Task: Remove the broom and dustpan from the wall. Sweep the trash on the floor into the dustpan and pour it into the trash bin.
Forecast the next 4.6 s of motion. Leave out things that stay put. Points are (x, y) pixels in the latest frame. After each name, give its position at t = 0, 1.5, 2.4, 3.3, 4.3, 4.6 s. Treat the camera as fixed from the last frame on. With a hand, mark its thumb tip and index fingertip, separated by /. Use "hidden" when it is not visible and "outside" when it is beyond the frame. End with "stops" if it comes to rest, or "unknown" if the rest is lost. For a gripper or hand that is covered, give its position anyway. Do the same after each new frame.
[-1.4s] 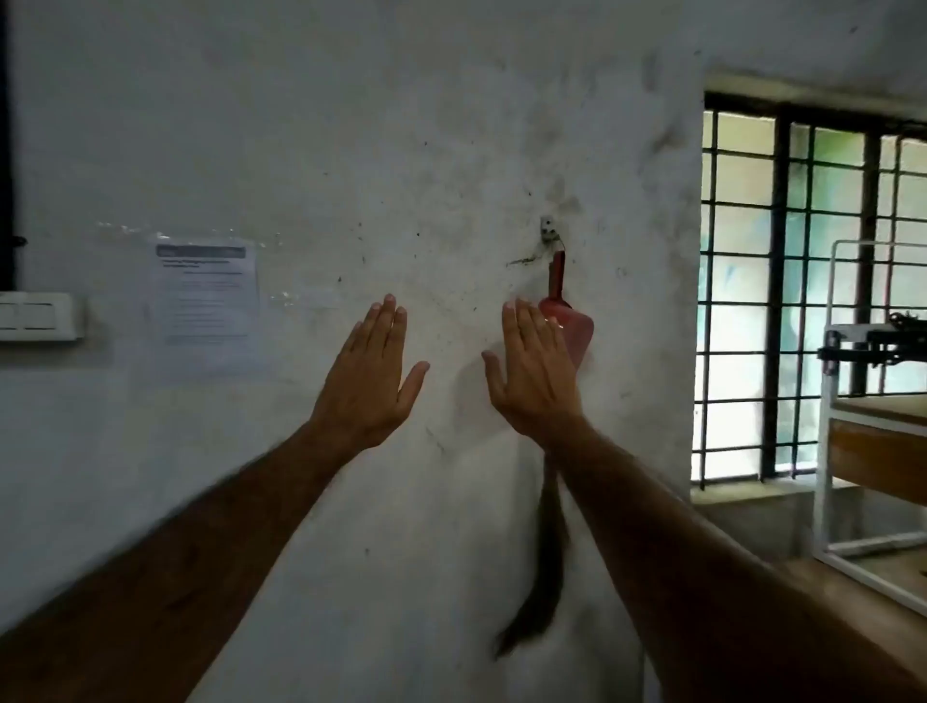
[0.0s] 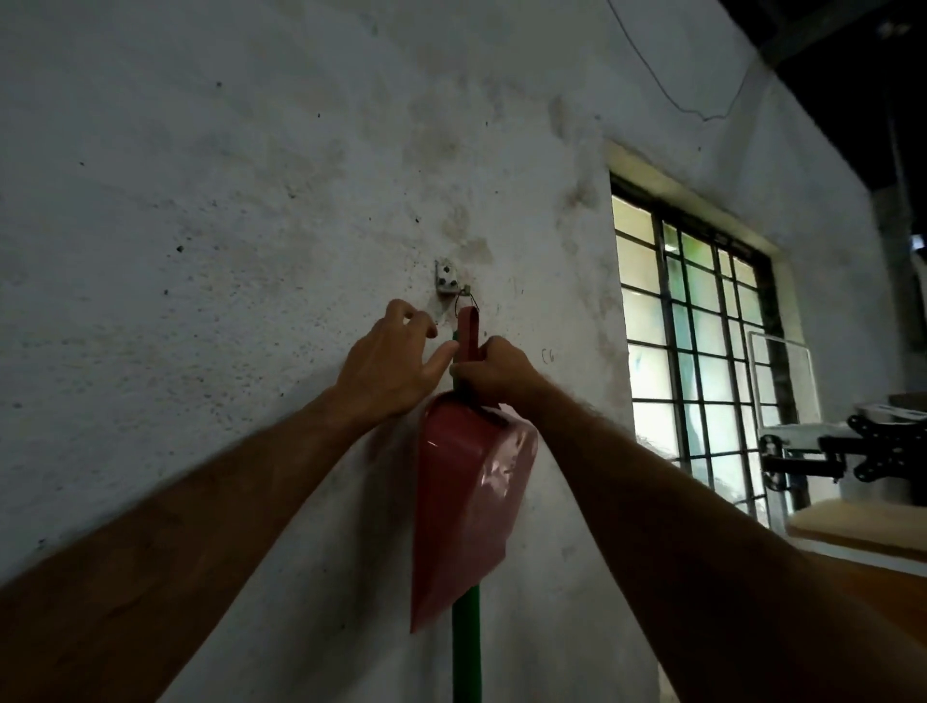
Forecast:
red plastic dustpan: (469, 486) (420, 542) outside hidden hidden hidden
green-handled grass broom: (466, 645) (443, 655) outside hidden hidden hidden
left hand: (457, 340)/(433, 330) (448, 363)/(451, 375) outside unknown
right hand: (454, 370)/(468, 368) (457, 371)/(465, 380) (592, 610)/(601, 645) unknown

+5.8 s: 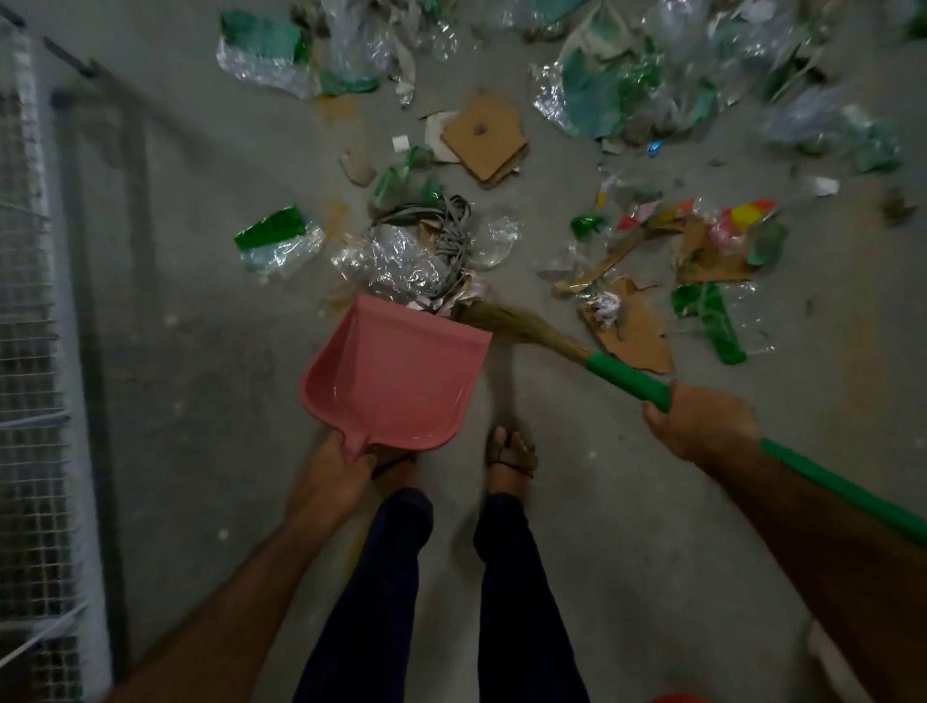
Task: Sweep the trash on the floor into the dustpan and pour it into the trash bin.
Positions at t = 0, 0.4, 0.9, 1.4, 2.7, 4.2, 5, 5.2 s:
red plastic dustpan: (397, 377) (414, 320) (350, 386) (320, 419) (227, 381) (255, 170) (256, 1) outside
green-handled grass broom: (601, 364) (684, 323) (593, 420) (573, 353) (372, 322) (424, 171) (519, 152) (566, 129)
cardboard piece with hole: (485, 138) (485, 138) (497, 66) (488, 69) (488, 69) hidden hidden hidden
grey cord bundle: (442, 232) (506, 139) (506, 84) (532, 87) stops
green and clear wrapper: (278, 241) (278, 241) (278, 241) (278, 241) (287, 202) outside hidden hidden
teal and clear crushed plastic: (268, 52) (268, 52) (268, 52) (268, 52) (268, 52) (268, 52) outside outside
crumpled clear plastic sheet: (394, 261) (485, 192) (503, 169) (487, 180) (487, 180) (487, 180) hidden hidden
left hand: (367, 457)/(366, 446) (394, 399)/(388, 399) (334, 466)/(331, 474) (306, 499)/(301, 508) (219, 451)/(214, 463) (234, 249)/(226, 243) (200, 53)/(189, 55) (217, 20)/(208, 21)
right hand: (645, 396)/(675, 398) (726, 380)/(758, 404) (654, 517)/(680, 536) (615, 396)/(651, 409) (403, 358)/(443, 359) (481, 231)/(506, 257) (520, 194)/(526, 244) (561, 191)/(563, 236)

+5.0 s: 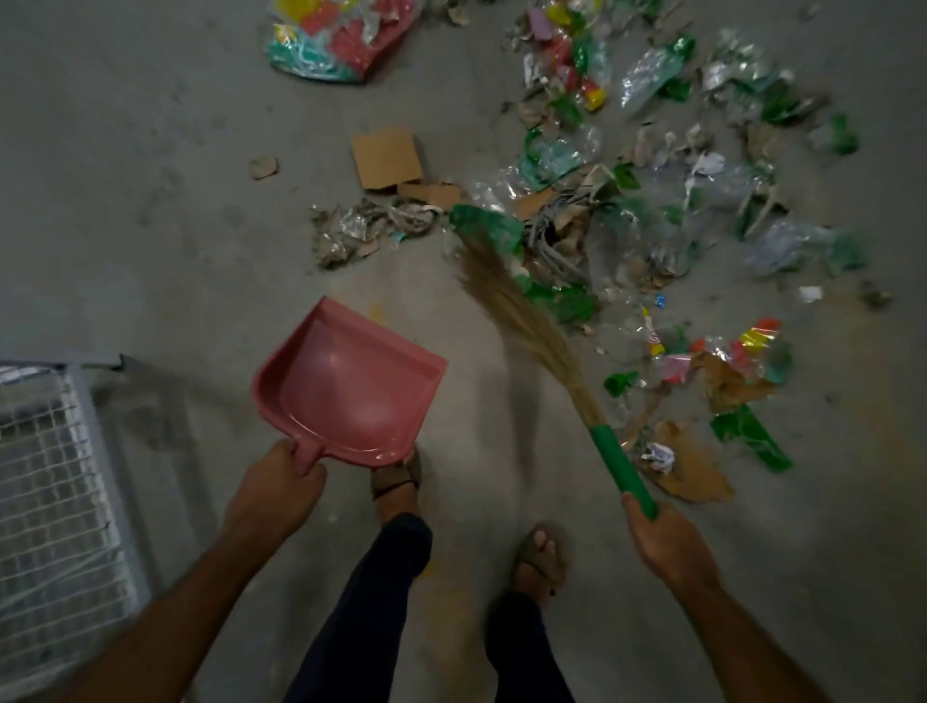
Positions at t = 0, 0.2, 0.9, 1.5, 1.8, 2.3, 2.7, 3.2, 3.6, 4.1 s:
red plastic dustpan: (349, 387) (371, 362) (290, 416) (306, 336) (397, 312) (438, 276) (322, 256) (191, 207) (258, 167) (383, 150)
green-handled grass broom: (601, 432) (653, 430) (434, 395) (503, 357) (630, 386) (685, 405) (500, 286) (323, 194) (476, 268) (568, 316)
square cardboard piece: (387, 158) (387, 158) (387, 158) (404, 155) (445, 152) (445, 152) (445, 152) (445, 152) (484, 152) (568, 148)
teal and clear crushed plastic: (485, 232) (522, 213) (615, 134) stops
left hand: (318, 464)/(304, 463) (332, 437)/(321, 435) (258, 498)/(246, 498) (280, 405)/(270, 403) (364, 374)/(351, 374) (399, 341)/(387, 341) (285, 326)/(274, 325) (149, 265)/(139, 263) (196, 207)/(186, 202) (325, 188)/(310, 184)
right hand: (626, 492)/(638, 527) (681, 515)/(691, 549) (479, 469)/(507, 484) (512, 406)/(517, 445) (645, 446)/(645, 489) (703, 506)/(708, 538) (545, 357)/(555, 384) (346, 225)/(376, 251) (464, 311)/(461, 355) (547, 378)/(532, 424)

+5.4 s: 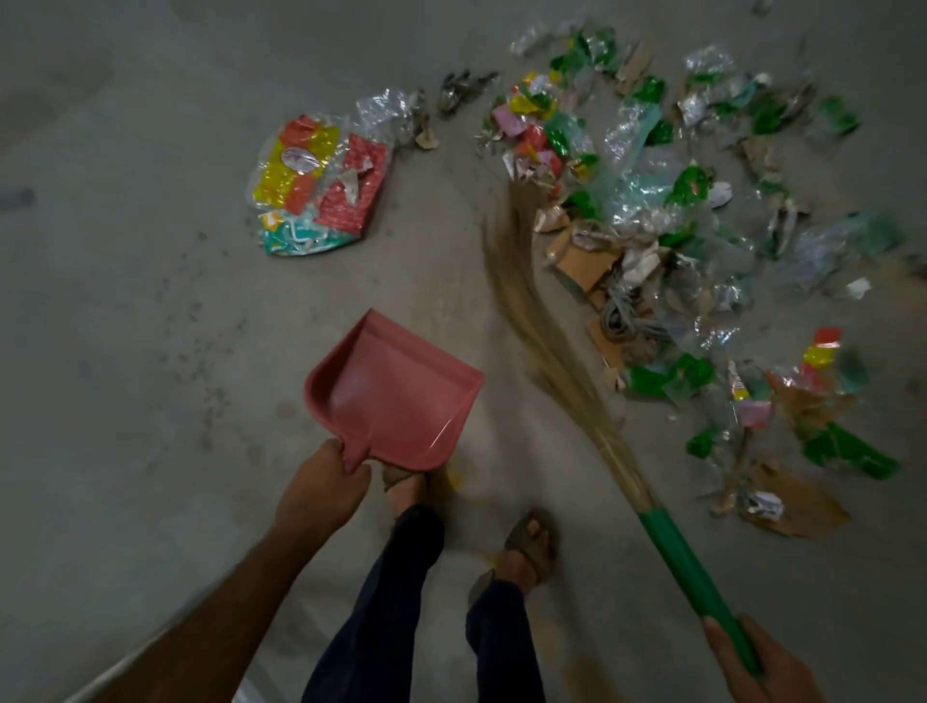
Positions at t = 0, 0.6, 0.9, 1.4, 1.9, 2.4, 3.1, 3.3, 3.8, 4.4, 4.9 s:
red plastic dustpan: (392, 393) (208, 379) (231, 293) (399, 204) (507, 169) (422, 184) (229, 243) (282, 227) (370, 188) (200, 204) (346, 140)
green-handled grass broom: (652, 515) (306, 301) (357, 252) (602, 327) (711, 360) (585, 325) (427, 289) (524, 347) (605, 362) (377, 261) (480, 234)
red and yellow plastic bag: (322, 174) (322, 174) (322, 174) (527, 149) (540, 164) stops
teal wipes packet: (301, 236) (301, 236) (301, 236) (499, 245) (498, 242) (497, 240) (497, 240) (543, 255) (599, 279) stops
small clear plastic wad: (388, 115) (388, 115) (388, 115) (420, 71) (420, 99) stops
left hand: (365, 465)/(351, 467) (198, 458)/(186, 459) (226, 362)/(215, 367) (365, 258)/(351, 256) (452, 209)/(439, 205) (372, 220)/(356, 217) (179, 294)/(163, 291) (227, 269)/(215, 265) (311, 226)/(297, 221) (139, 253)/(121, 245) (293, 175)/(280, 171)
right hand: (704, 627)/(713, 633) (358, 343)/(394, 357) (379, 277)/(406, 305) (606, 377)/(597, 414) (698, 436)/(678, 471) (591, 403)/(596, 437) (443, 329)/(459, 363) (522, 395)/(522, 442) (567, 438)/(545, 480) (403, 316)/(426, 335) (483, 270)/(490, 312)

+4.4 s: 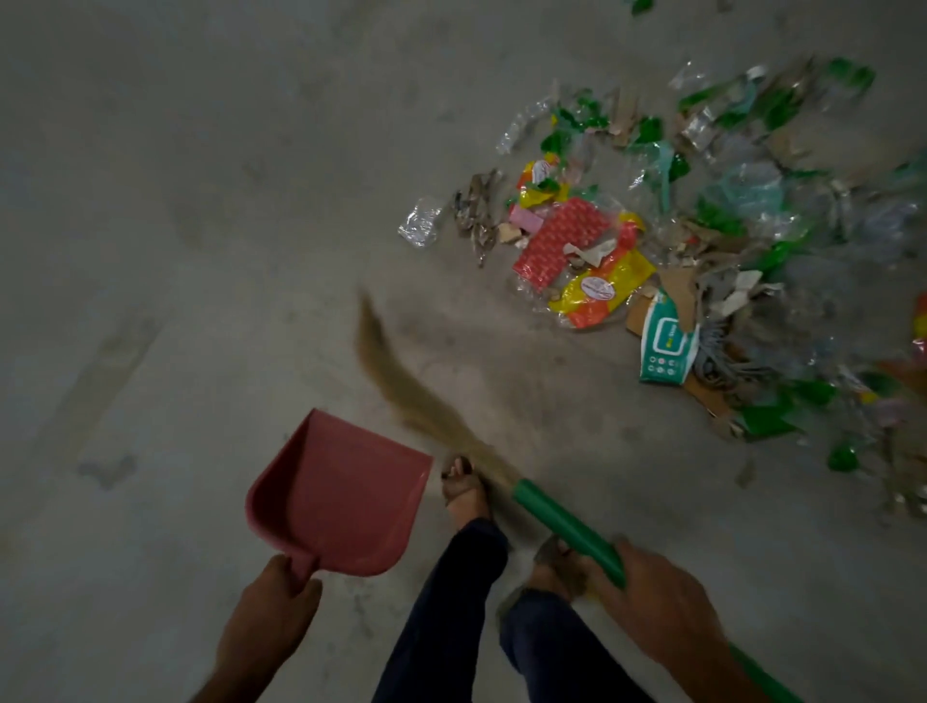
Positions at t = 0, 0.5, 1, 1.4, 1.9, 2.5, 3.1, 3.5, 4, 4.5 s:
red plastic dustpan: (338, 496) (435, 369) (576, 281) (613, 255) (519, 224) (371, 193) (548, 182) (630, 170) (624, 150) (498, 8)
green-handled grass broom: (523, 491) (588, 398) (779, 422) (819, 449) (679, 362) (501, 261) (691, 320) (795, 356) (755, 360) (594, 101)
red and yellow plastic bag: (584, 262) (584, 262) (722, 223) (762, 201) (715, 207) (715, 207) (749, 224) (792, 229) (784, 232) (784, 232)
small clear plastic wad: (422, 222) (422, 222) (422, 222) (422, 222) (422, 222) (443, 213) hidden hidden hidden hidden
left hand: (315, 582)/(298, 582) (408, 433)/(391, 430) (533, 329)/(517, 322) (568, 302)/(553, 297) (478, 267)/(459, 266) (321, 225)/(309, 222) (494, 210)/(485, 206) (566, 197)/(558, 191) (562, 177)/(549, 171) (449, 36)/(438, 31)
right hand: (587, 558)/(608, 559) (617, 447)/(634, 477) (793, 490)/(787, 532) (842, 546)/(847, 576) (700, 443)/(708, 469) (518, 295)/(535, 325) (681, 369)/(668, 406) (775, 428)/(748, 469) (703, 433)/(700, 448) (608, 153)/(618, 187)

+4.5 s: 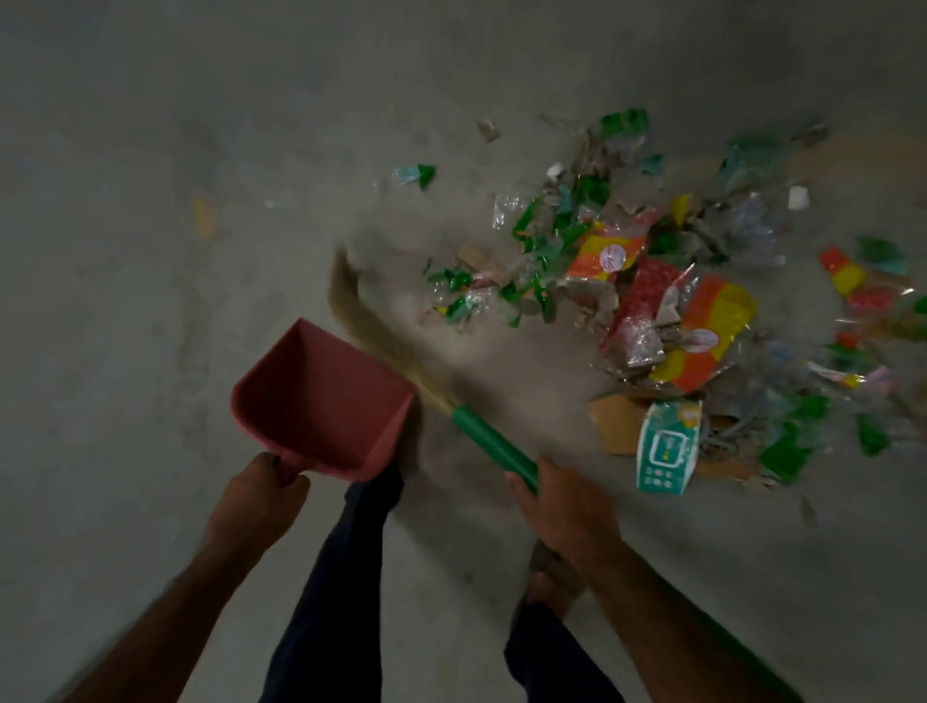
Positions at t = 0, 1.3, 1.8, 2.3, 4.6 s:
red plastic dustpan: (323, 403) hidden hidden hidden (338, 90)
green-handled grass broom: (462, 416) hidden hidden hidden (446, 259)

